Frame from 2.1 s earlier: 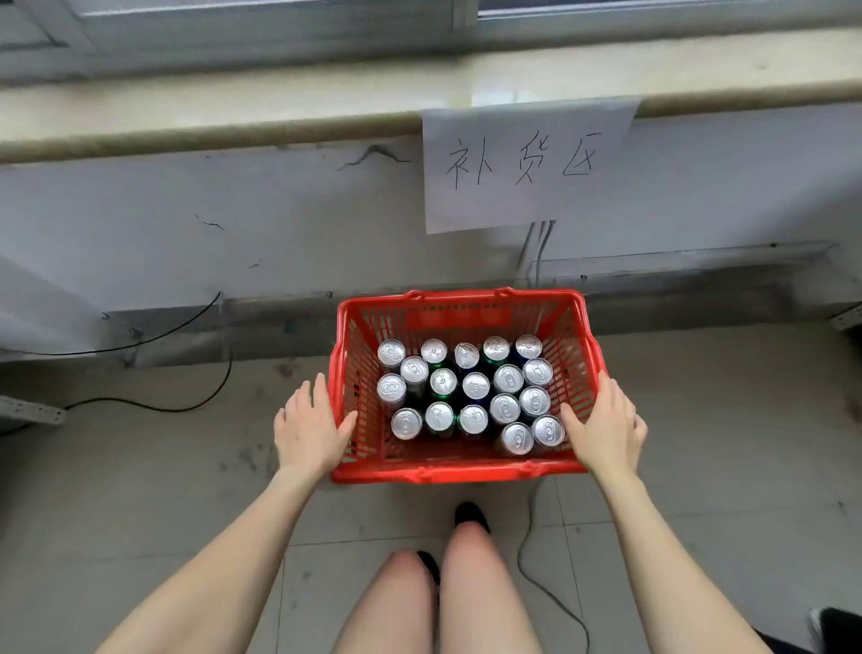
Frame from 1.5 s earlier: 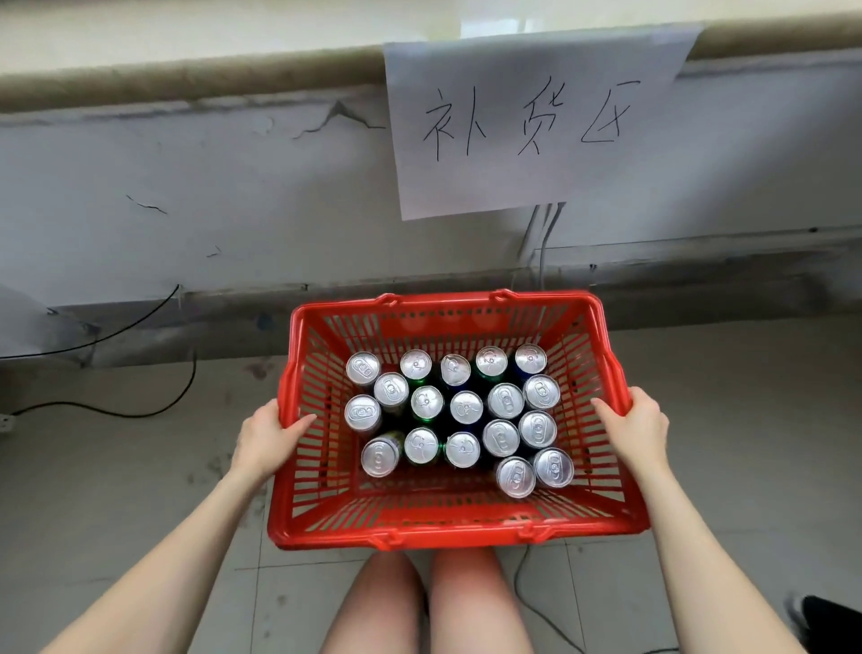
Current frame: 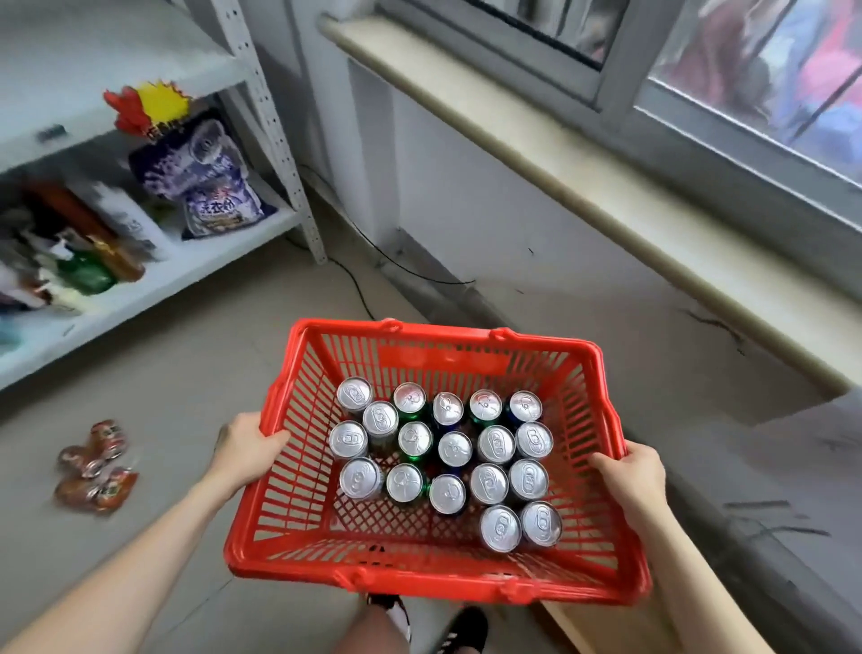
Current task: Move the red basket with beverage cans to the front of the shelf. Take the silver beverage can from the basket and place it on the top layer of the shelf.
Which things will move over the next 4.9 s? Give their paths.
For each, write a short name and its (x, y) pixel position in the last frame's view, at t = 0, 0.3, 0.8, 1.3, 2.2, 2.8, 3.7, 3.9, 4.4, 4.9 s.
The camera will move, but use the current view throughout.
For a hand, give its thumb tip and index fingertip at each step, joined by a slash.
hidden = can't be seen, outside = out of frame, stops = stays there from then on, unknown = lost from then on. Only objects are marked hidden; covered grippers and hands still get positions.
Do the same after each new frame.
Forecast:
red plastic basket: (442, 461) (334, 380) (216, 300) (198, 303) (241, 338) (240, 338) (234, 334) stops
silver can with yellow band: (496, 446) (496, 446) (496, 446) (496, 446) (496, 446) (496, 446) (496, 446) (496, 446) (496, 446) (267, 325)
silver can with yellow band: (532, 444) (532, 444) (532, 444) (532, 444) (532, 444) (532, 444) (532, 444) (532, 444) (532, 444) (282, 317)
left hand: (285, 433)/(288, 437) (185, 395)/(189, 399) (85, 372)/(92, 370) (106, 371)/(101, 367) (176, 377)/(179, 378) (177, 379)/(176, 378) (253, 330)/(236, 314) (264, 328)/(248, 312) (273, 325)/(262, 313) (275, 328)/(262, 315)
right hand: (592, 460)/(590, 462) (473, 350)/(471, 354) (326, 249)/(327, 252) (277, 256)/(275, 257) (297, 303)/(298, 302) (293, 300)/(294, 301) (280, 318)/(286, 303) (280, 323)/(281, 302) (282, 320)/(278, 304) (284, 323)/(284, 309)

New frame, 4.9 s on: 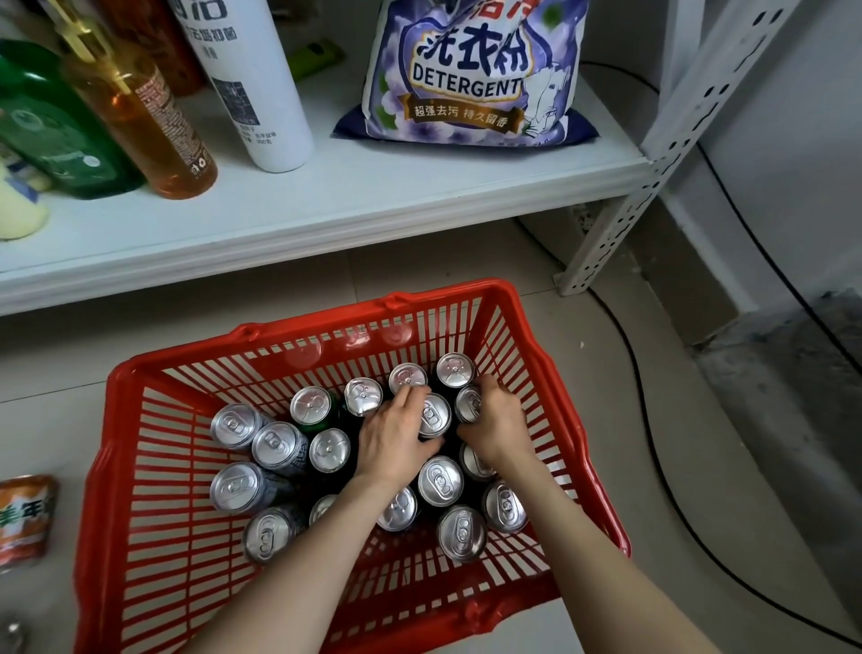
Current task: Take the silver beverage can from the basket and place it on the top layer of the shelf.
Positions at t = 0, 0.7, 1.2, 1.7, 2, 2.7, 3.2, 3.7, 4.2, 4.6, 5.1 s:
silver can with yellow band: (430, 418) (372, 409) hidden hidden hidden hidden hidden hidden hidden hidden hidden
silver can with yellow band: (469, 407) (560, 379) hidden hidden hidden hidden hidden hidden hidden hidden hidden
left hand: (445, 434)/(425, 385) (415, 458)/(389, 364) unknown
right hand: (471, 428)/(479, 386) (493, 444)/(534, 343) unknown

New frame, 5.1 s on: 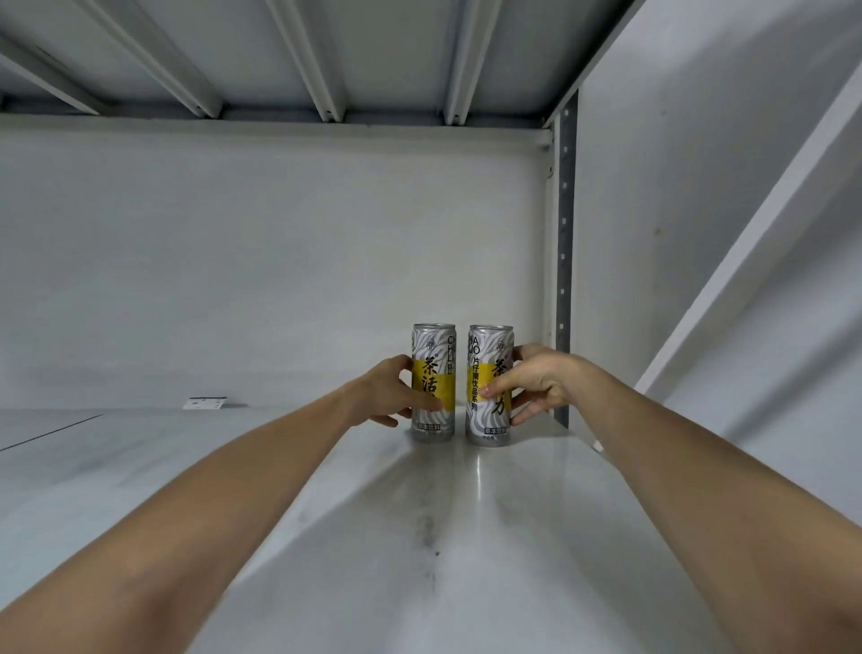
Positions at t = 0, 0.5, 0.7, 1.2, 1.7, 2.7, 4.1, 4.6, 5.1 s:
left hand: (443, 403)/(425, 374) (439, 394)/(419, 368) (439, 392)/(419, 366) (406, 400)/(392, 359) (353, 459)/(349, 386) unknown
right hand: (480, 403)/(483, 383) (464, 391)/(473, 371) (463, 390)/(476, 368) (474, 394)/(507, 349) (491, 452)/(518, 372) unknown

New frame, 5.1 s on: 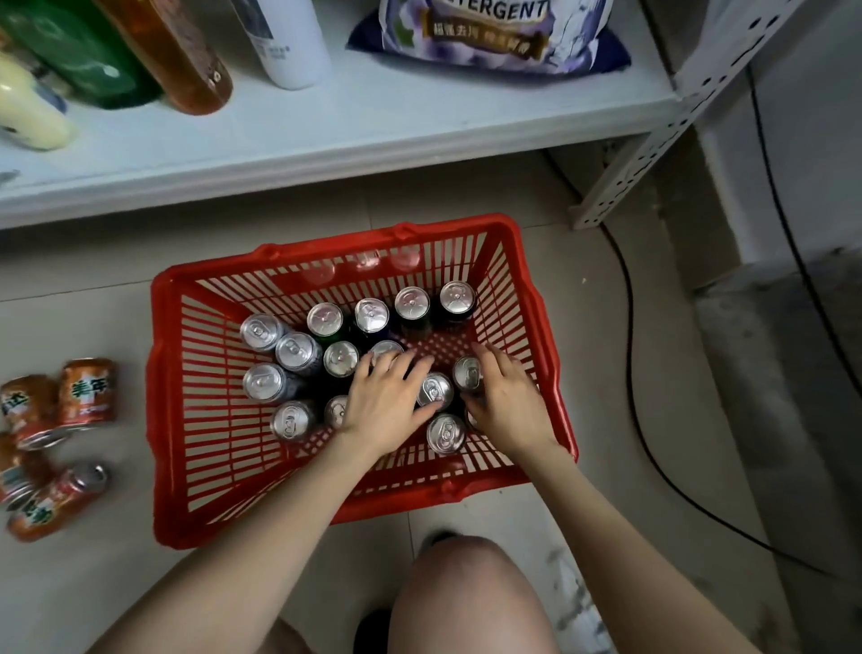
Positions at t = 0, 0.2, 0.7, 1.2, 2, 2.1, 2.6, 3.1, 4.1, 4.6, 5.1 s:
silver can with yellow band: (434, 391) (434, 391) (434, 391) (430, 351) (422, 347) (418, 344) (366, 327) hidden hidden hidden hidden
silver can with yellow band: (467, 376) (467, 376) (467, 376) (463, 343) (468, 337) (468, 335) (489, 298) hidden hidden hidden hidden
left hand: (438, 403)/(423, 359) (449, 398)/(432, 351) (448, 383)/(426, 347) (442, 359)/(429, 311) (438, 366)/(423, 310) (434, 366)/(419, 304) (401, 371)/(347, 232) unknown
right hand: (466, 395)/(477, 347) (468, 392)/(473, 348) (469, 380)/(475, 344) (459, 363)/(468, 314) (457, 360)/(479, 310) (458, 359)/(480, 304) (465, 347)/(519, 203) unknown

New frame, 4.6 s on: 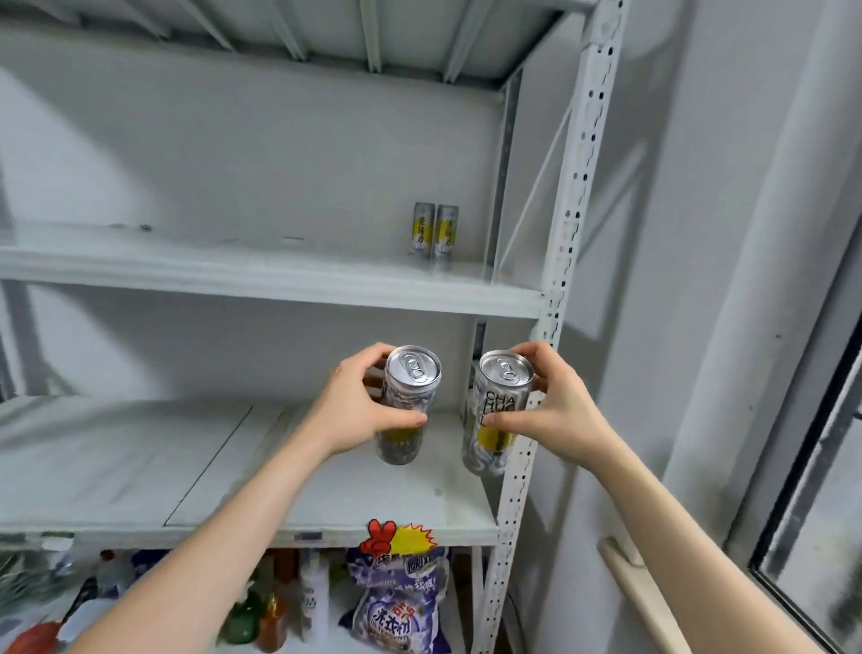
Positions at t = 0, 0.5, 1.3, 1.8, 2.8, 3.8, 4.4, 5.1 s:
silver can with yellow band: (407, 403) (413, 243) (422, 212) (423, 232) stops
silver can with yellow band: (496, 411) (479, 261) (458, 218) (450, 236) stops
left hand: (426, 420)/(412, 366) (426, 255)/(418, 213) (437, 211)/(419, 189) (431, 227)/(426, 213) (428, 247)/(419, 233) (416, 239)/(410, 217) (394, 251)/(389, 228) (378, 407)/(369, 373)
right hand: (486, 422)/(507, 367) (472, 260)/(495, 224) (450, 212)/(467, 187) (441, 226)/(457, 211) (443, 240)/(454, 229) (445, 233)/(460, 218) (443, 257)/(457, 235) (435, 408)/(452, 373)

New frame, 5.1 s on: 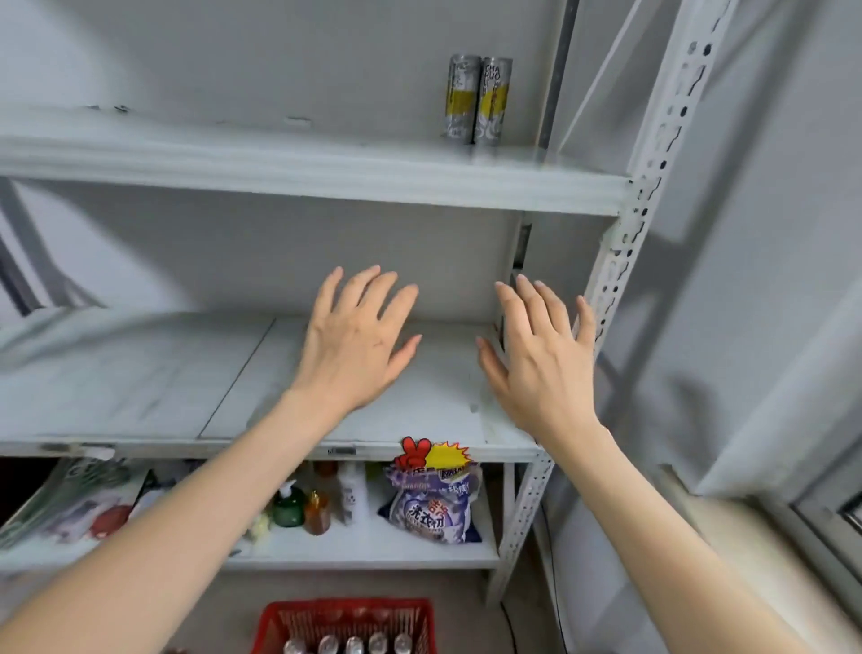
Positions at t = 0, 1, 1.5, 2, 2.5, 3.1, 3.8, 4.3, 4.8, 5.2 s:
silver can with yellow band: hidden outside outside outside outside outside outside outside (358, 650) (347, 622)
silver can with yellow band: hidden outside outside outside outside outside outside outside outside (391, 626)
left hand: (413, 332)/(400, 288) outside outside outside outside outside outside outside outside/(364, 627) (351, 650)/(353, 590)
right hand: (487, 335)/(509, 289) outside outside outside outside outside outside outside outside/(407, 634) (376, 641)/(402, 591)

